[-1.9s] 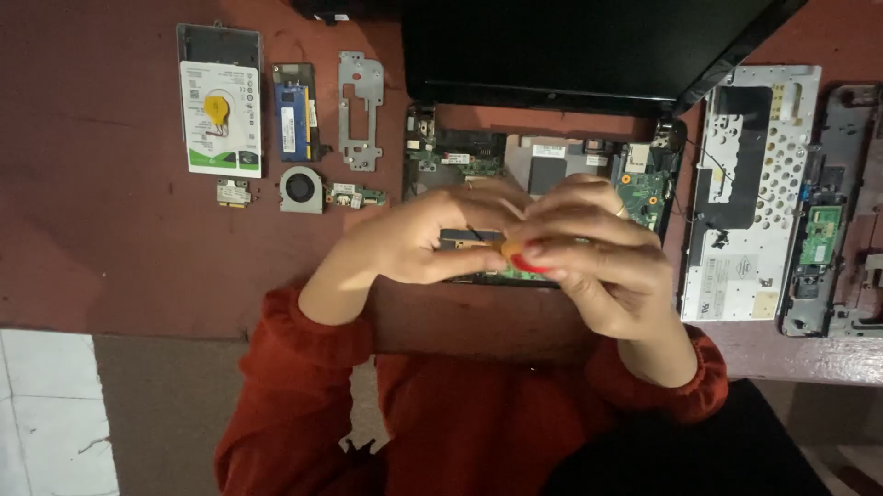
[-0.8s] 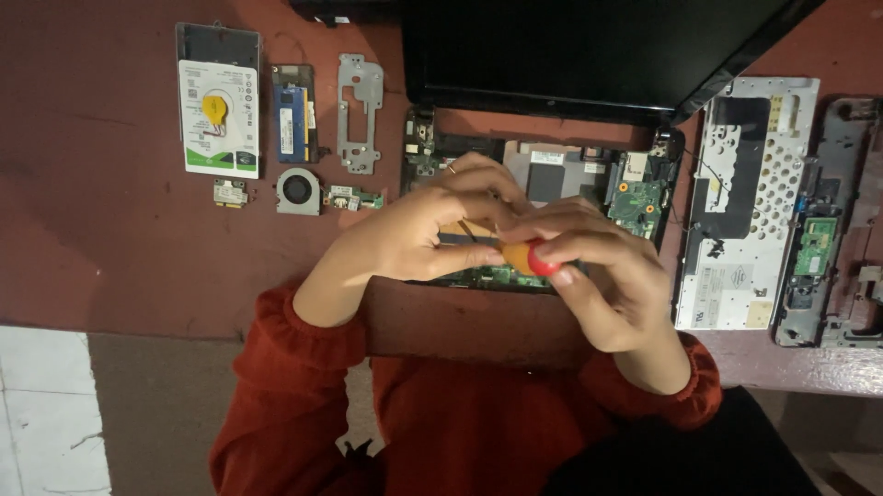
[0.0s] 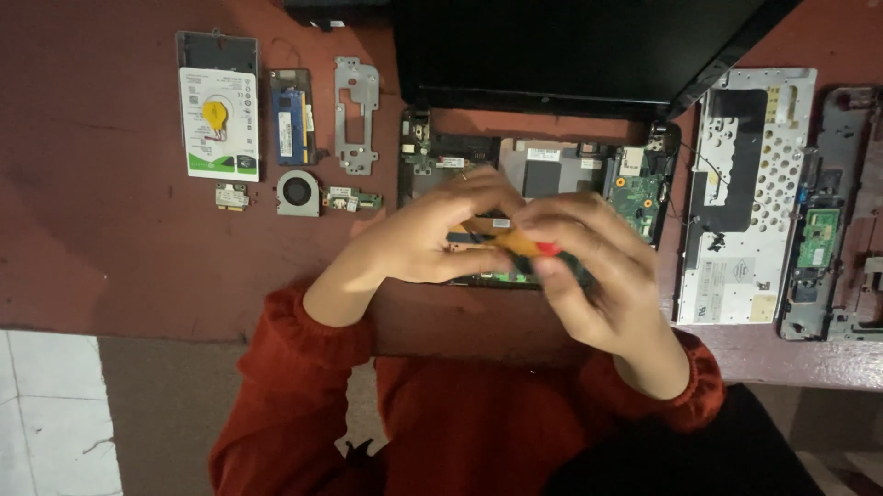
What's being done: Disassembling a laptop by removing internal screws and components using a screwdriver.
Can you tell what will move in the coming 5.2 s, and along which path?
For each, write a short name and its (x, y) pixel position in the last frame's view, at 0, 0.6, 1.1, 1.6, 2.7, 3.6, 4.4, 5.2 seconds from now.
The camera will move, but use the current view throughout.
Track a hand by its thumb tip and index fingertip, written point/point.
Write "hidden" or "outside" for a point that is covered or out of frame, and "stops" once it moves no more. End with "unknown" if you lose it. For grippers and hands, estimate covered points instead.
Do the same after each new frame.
yellow screwdriver with red cap: (516, 242) (561, 263) (564, 261) (614, 241) (500, 201) (523, 237) (520, 253) (449, 233)
left hand: (518, 271)/(530, 231) (468, 254)/(469, 219) (479, 247)/(464, 232) (349, 231)/(355, 235) (227, 197)/(201, 191) (470, 312)/(468, 274) (468, 309)/(468, 276) (424, 223)/(464, 200)
right hand: (541, 257)/(526, 229) (547, 264)/(587, 277) (557, 258)/(599, 278) (613, 249)/(672, 247) (489, 203)/(546, 195) (520, 244)/(556, 240) (510, 263)/(539, 267) (424, 274)/(438, 257)

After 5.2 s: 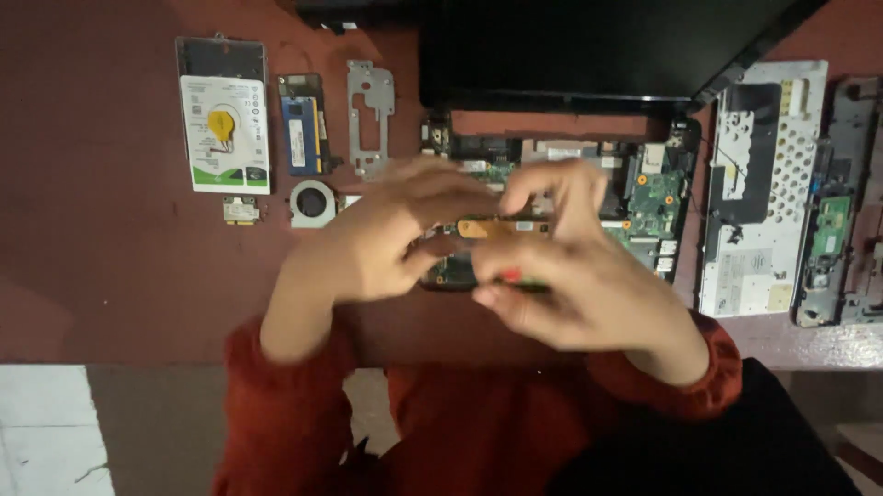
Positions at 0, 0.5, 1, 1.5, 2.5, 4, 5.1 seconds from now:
yellow screwdriver with red cap: (499, 251) (513, 261) (531, 250) (531, 228) (577, 226) (576, 234) (587, 178)
left hand: (459, 237)/(501, 212) (542, 254)/(519, 220) (525, 260)/(539, 226) (517, 238)/(534, 218) (492, 238)/(488, 211) (488, 232)/(489, 219) (260, 234)/(230, 240)
right hand: (477, 295)/(488, 276) (517, 285)/(490, 261) (533, 265)/(520, 245) (556, 254)/(536, 237) (628, 241)/(621, 239) (629, 250)/(621, 247) (633, 181)/(632, 159)

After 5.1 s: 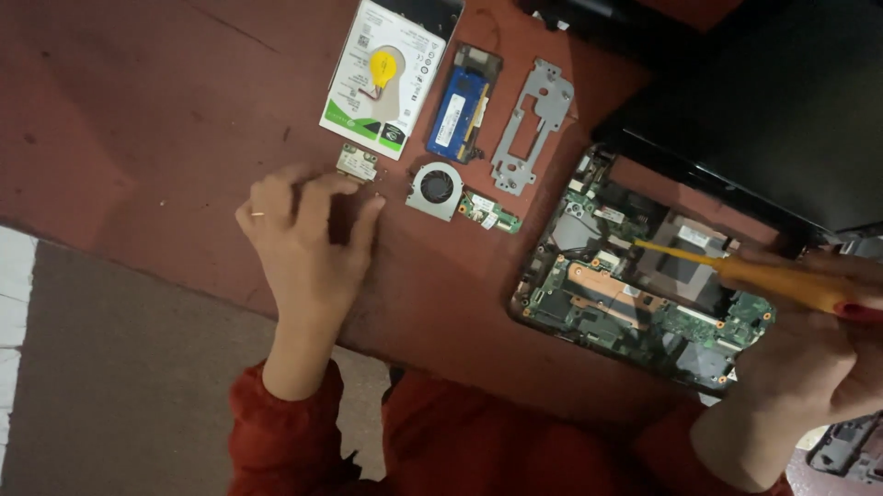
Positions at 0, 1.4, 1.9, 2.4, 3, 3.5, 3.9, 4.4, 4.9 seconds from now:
yellow screwdriver with red cap: (766, 278) (676, 331) (687, 332) (680, 307) (682, 309) (697, 312) (736, 323) (735, 334) (759, 341)
left hand: (377, 193)/(348, 188) (566, 325)/(575, 287) (662, 328)/(661, 305) (657, 327)/(674, 284) (641, 316)/(660, 299) (660, 314)/(697, 290) (592, 301)/(603, 268) (569, 270)/(578, 249) (594, 276)/(579, 264)
right hand: (828, 304)/(831, 281) (681, 368)/(669, 356) (737, 401)/(697, 328) (691, 364)/(700, 330) (719, 360)/(723, 323) (714, 349)/(703, 336) (735, 353)/(719, 334) (761, 372)/(756, 348) (794, 384)/(805, 371)

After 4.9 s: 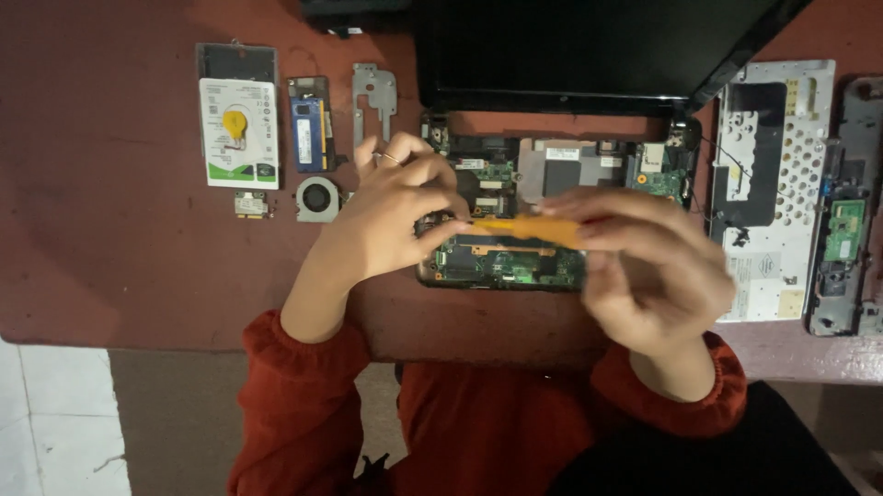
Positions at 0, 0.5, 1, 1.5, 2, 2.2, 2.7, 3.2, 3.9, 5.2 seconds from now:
yellow screwdriver with red cap: (544, 230) (594, 193) (605, 187) (608, 189) (779, 232) (747, 260) (712, 249) (721, 248) (716, 249) hidden
copper heatsink plate with black strip: (502, 240) (502, 240) (502, 240) (502, 240) (502, 240) (502, 240) (502, 240) (511, 237) (488, 271) (439, 318)
tiny silver screw: (469, 222) (299, 263) (265, 238) (261, 231) hidden hidden hidden hidden hidden hidden
left hand: (468, 229)/(458, 224) (297, 257)/(291, 260) (264, 239)/(253, 243) (247, 231)/(245, 236) (403, 256)/(399, 246) (494, 273)/(484, 242) (499, 253)/(490, 213) (497, 244)/(482, 220) (475, 284)/(466, 242) (455, 335)/(440, 299)
right hand: (590, 255)/(582, 241) (643, 178)/(651, 165) (671, 183)/(661, 183) (703, 188)/(675, 171) (838, 193)/(859, 180) (767, 229)/(786, 201) (698, 217)/(716, 192) (719, 214)/(724, 193) (690, 220)/(687, 207) (650, 229)/(648, 214)

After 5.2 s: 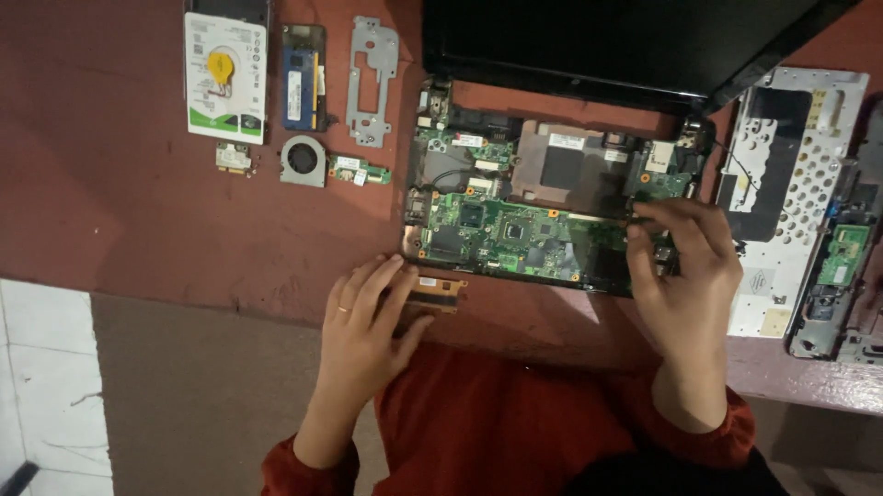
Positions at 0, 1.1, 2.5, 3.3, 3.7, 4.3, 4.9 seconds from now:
copper heatsink plate with black strip: (414, 292) (398, 232) (344, 271) (232, 214) (222, 199) (234, 195) (234, 195)
left hand: (428, 311)/(415, 273) (405, 242)/(450, 218) (330, 252)/(329, 256) (293, 269)/(254, 218) (286, 250)/(251, 199) (402, 265)/(393, 226) (433, 179)/(432, 155)
right hand: (640, 224)/(641, 207) (638, 214)/(631, 207) (637, 211)/(628, 203) (621, 211)/(611, 204) (626, 216)/(617, 203) (730, 244)/(741, 224) (697, 252)/(710, 221)

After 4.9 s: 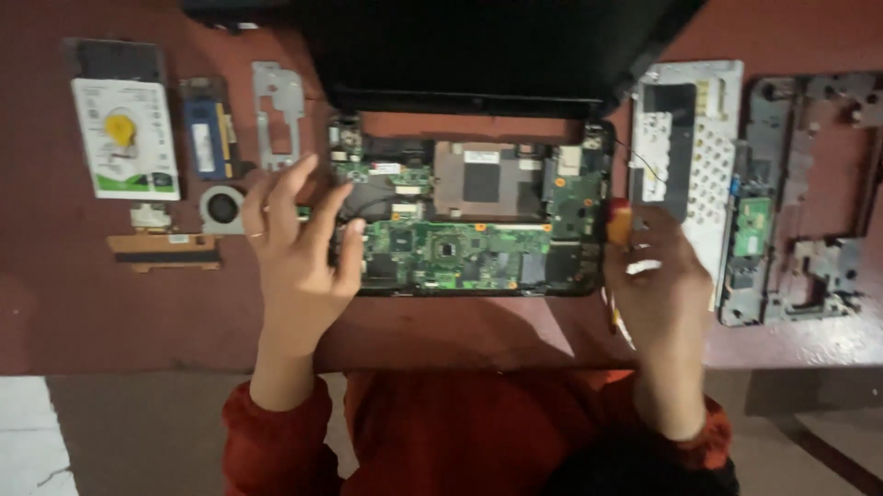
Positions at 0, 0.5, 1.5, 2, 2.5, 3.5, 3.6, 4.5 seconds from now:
yellow screwdriver with red cap: (617, 248) (539, 194) (412, 175) (357, 173) (377, 180) (391, 172) (402, 182) (391, 176)
left hand: (353, 215)/(350, 191) (380, 195)/(383, 169) (374, 193)/(377, 167) (377, 188)/(377, 176) (380, 189)/(412, 153) (394, 181)/(412, 154) (394, 190)/(412, 148) (390, 183)/(411, 155)
right hand: (621, 244)/(627, 215) (560, 214)/(643, 201) (427, 194)/(440, 170) (369, 203)/(369, 169) (386, 221)/(365, 197) (409, 183)/(362, 161) (428, 193)/(365, 195) (378, 210)/(352, 135)

